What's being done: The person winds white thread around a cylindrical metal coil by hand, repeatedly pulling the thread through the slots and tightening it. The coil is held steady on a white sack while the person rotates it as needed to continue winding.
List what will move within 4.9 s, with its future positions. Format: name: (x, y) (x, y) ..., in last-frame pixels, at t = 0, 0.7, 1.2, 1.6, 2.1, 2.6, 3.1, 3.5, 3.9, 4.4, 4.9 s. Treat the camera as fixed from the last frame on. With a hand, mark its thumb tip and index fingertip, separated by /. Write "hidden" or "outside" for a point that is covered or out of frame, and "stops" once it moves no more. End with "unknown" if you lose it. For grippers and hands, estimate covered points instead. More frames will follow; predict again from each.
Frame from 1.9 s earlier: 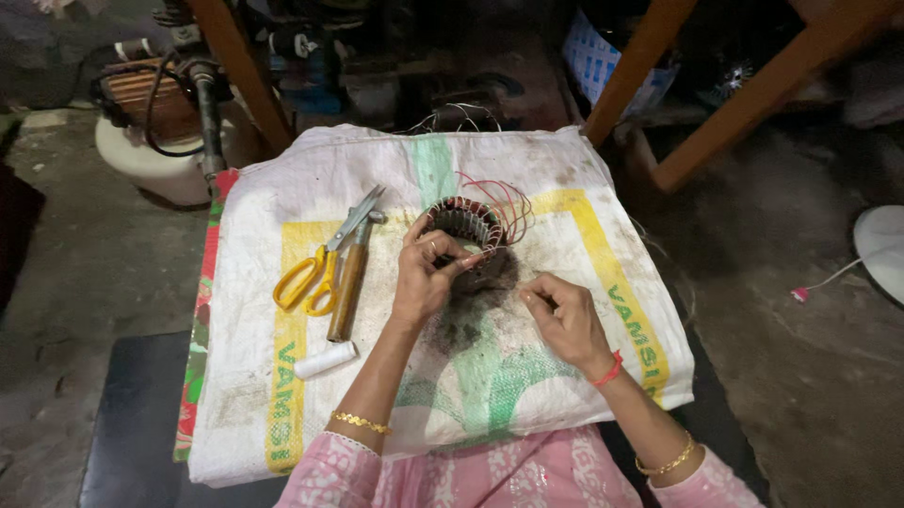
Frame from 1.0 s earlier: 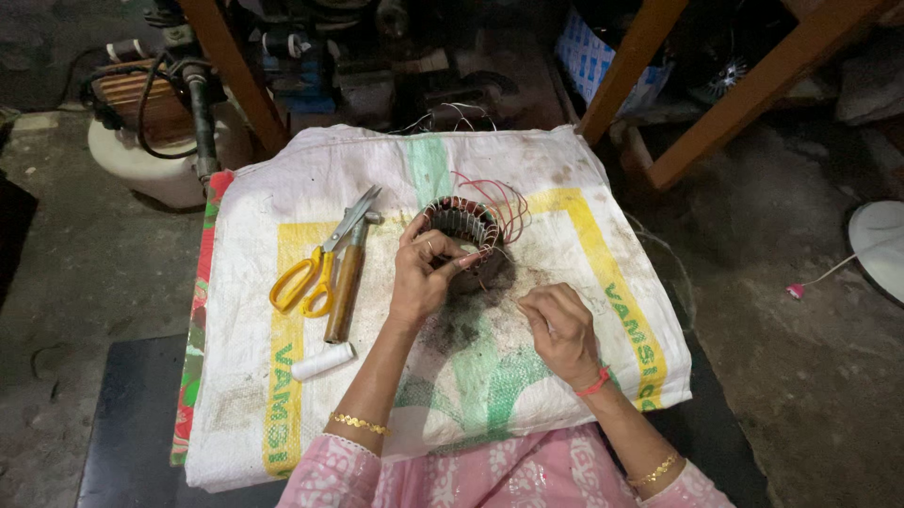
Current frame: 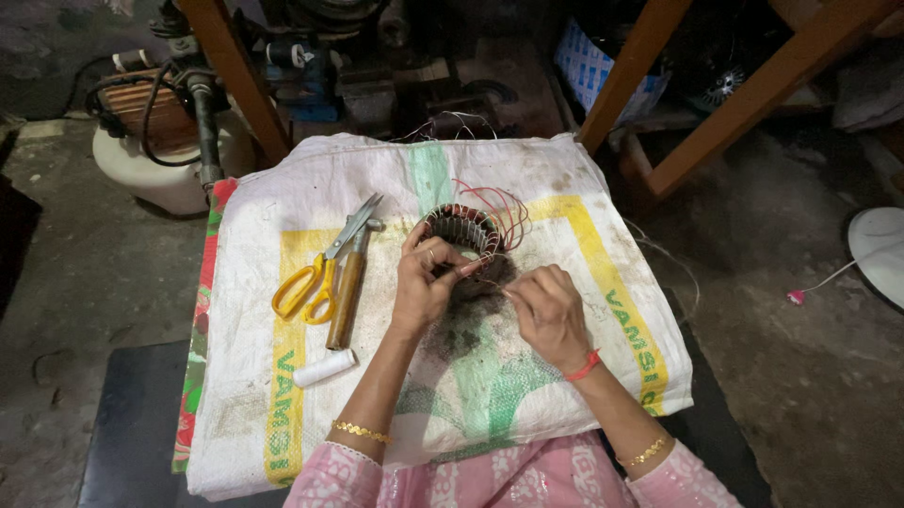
length of white thread: (506, 260) (476, 262) (471, 262) (488, 279) (486, 268) (490, 278) (491, 277) (491, 278) (491, 280) (487, 279) (499, 273)
thin copper wire needle: (493, 285) hidden hidden hidden hidden hidden hidden hidden hidden hidden (508, 249)
right hand: (505, 290)/(508, 288) (486, 275)/(468, 248) (477, 275)/(464, 254) (478, 223)/(475, 213) (491, 186)/(487, 179) (503, 243)/(484, 237) (499, 249)/(486, 247) (502, 252)/(489, 251) (500, 258)/(493, 253) (499, 264)/(496, 258) (522, 249)/(513, 245)

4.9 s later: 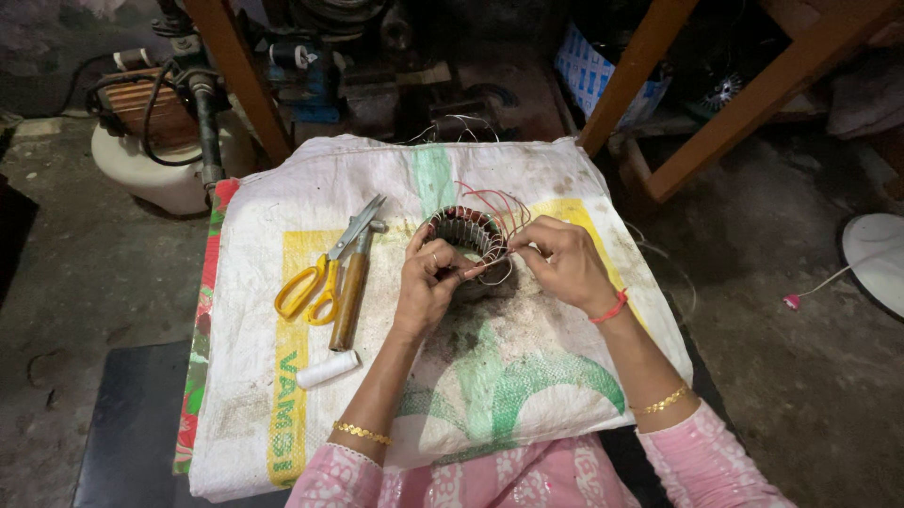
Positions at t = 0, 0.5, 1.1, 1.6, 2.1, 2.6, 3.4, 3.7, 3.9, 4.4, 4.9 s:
length of white thread: (500, 274) (496, 275) (491, 275) (490, 276) (490, 275) (481, 288) (516, 271) (505, 278) (504, 275) (505, 271) (495, 272)
thin copper wire needle: (508, 250) hidden hidden hidden hidden (486, 295) hidden hidden hidden hidden hidden
right hand: (523, 251)/(514, 246) (542, 259)/(538, 251) (497, 256)/(490, 247) (499, 259)/(494, 253) (499, 267)/(495, 261) (493, 292)/(484, 282) (578, 266)/(564, 271) (648, 305)/(627, 313) (779, 380)/(732, 366) (506, 291)/(526, 259) (500, 276)/(503, 290)

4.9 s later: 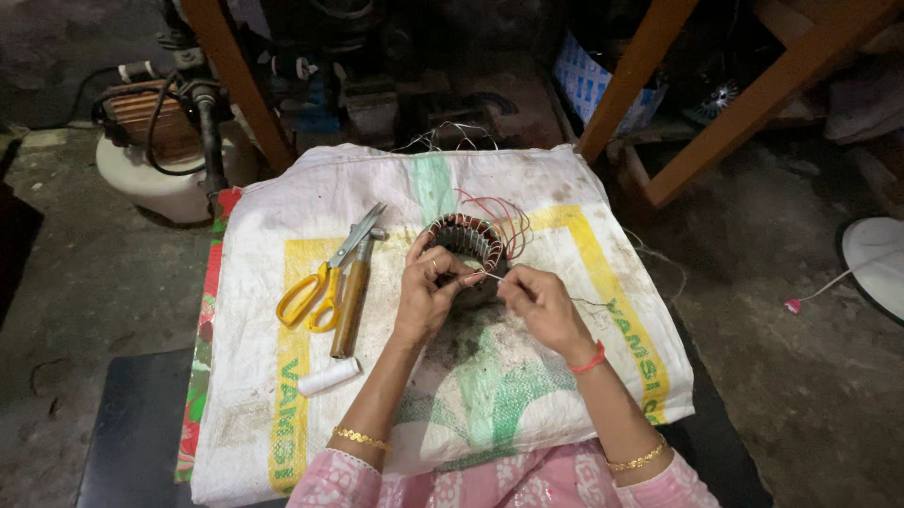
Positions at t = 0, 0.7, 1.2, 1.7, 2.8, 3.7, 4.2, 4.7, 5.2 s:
length of white thread: (496, 278) (490, 264) (491, 291) (490, 258) (503, 263) (492, 299) (522, 270) (508, 277) (503, 278)
left hand: (476, 276)/(469, 277) (482, 289)/(469, 277) (477, 282)/(479, 268) (481, 280)/(473, 268) (486, 280)/(476, 270) (478, 272)/(476, 273) (478, 275)/(482, 272) (462, 283)/(474, 270) (456, 276)/(460, 270)
right hand: (500, 282)/(503, 295) (500, 236)/(493, 248) (504, 302)/(500, 311) (507, 194)/(501, 218) (514, 195)/(508, 217) (488, 408)/(514, 389) (499, 201)/(500, 172) (452, 232)/(447, 213) (532, 186)/(515, 194)

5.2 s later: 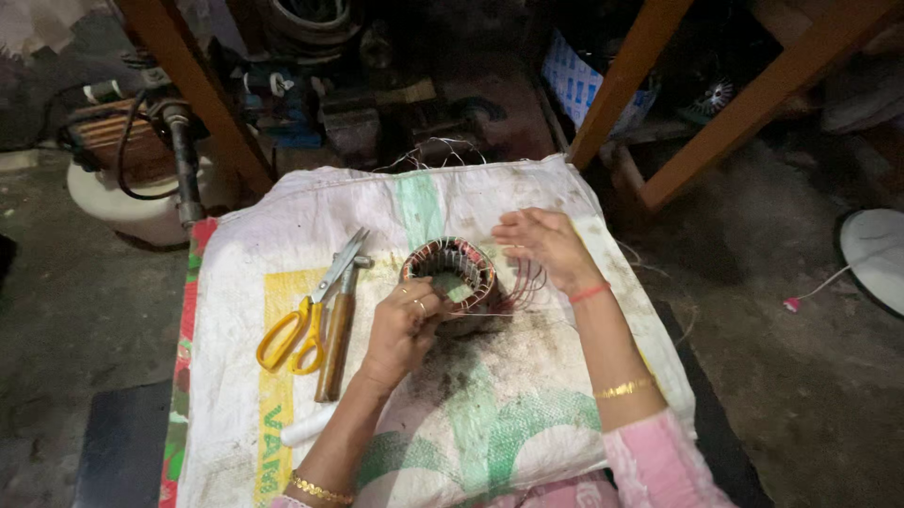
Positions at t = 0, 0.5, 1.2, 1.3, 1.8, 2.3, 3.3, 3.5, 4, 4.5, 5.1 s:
length of white thread: (492, 315) (488, 312) (490, 311) (489, 312) (486, 313) (490, 310) (471, 349) (479, 327) (495, 320) (504, 316) (492, 319)
thin copper wire needle: hidden hidden hidden hidden hidden hidden (536, 341) (536, 341) (536, 341) (536, 341) (562, 376)
right hand: (519, 212)/(502, 220) (498, 277)/(494, 247) (496, 245)/(496, 258) (496, 239)/(496, 253) (487, 201)/(481, 215) (583, 269)/(580, 270) (462, 419)/(469, 412) (477, 425)/(491, 404) (591, 387)/(603, 382) (628, 340)/(627, 322) (564, 372)/(567, 369)

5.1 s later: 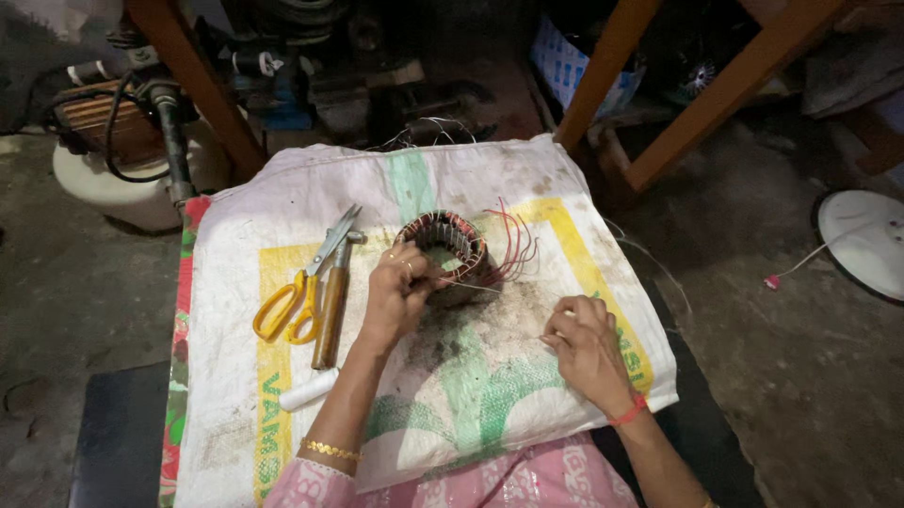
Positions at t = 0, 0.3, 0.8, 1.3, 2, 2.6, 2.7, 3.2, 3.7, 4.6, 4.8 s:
thin copper wire needle: (545, 339) (482, 319) (468, 301) (462, 301) (458, 304) stops
right hand: (548, 337)/(551, 334) (494, 318)/(496, 316) (486, 303)/(493, 300) (476, 303)/(482, 300) (476, 308)/(471, 305) (462, 318)/(462, 314) (459, 317)/(458, 311) (466, 311)/(468, 311) (465, 320)/(466, 321) (462, 310)/(465, 311) (462, 311)/(465, 310)

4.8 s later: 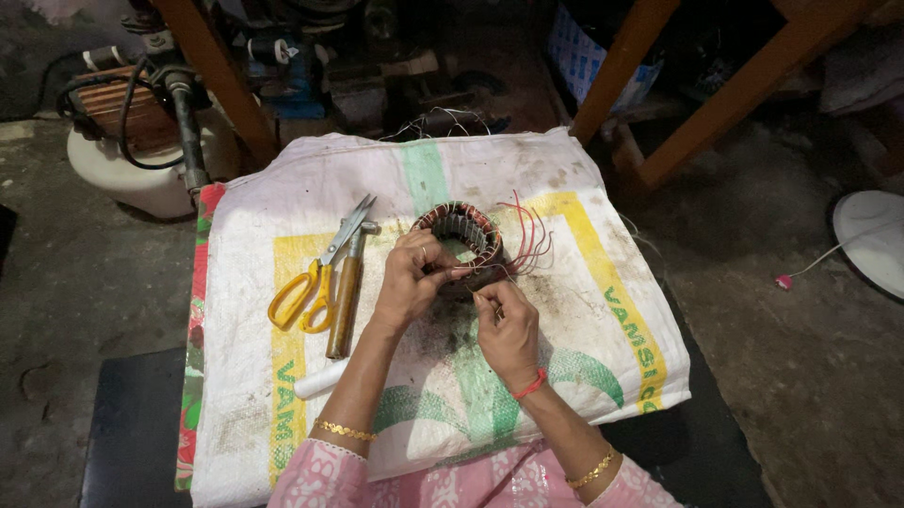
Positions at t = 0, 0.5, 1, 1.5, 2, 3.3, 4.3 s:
length of white thread: (492, 267) (490, 266) (467, 272) (494, 269) (490, 281) (494, 277) (480, 285)
right hand: (480, 297)/(483, 297) (476, 289)/(484, 288) (473, 275)/(487, 279) (473, 248)/(461, 251) (464, 252)/(455, 239) (491, 209)/(501, 206) (485, 256)/(491, 246)

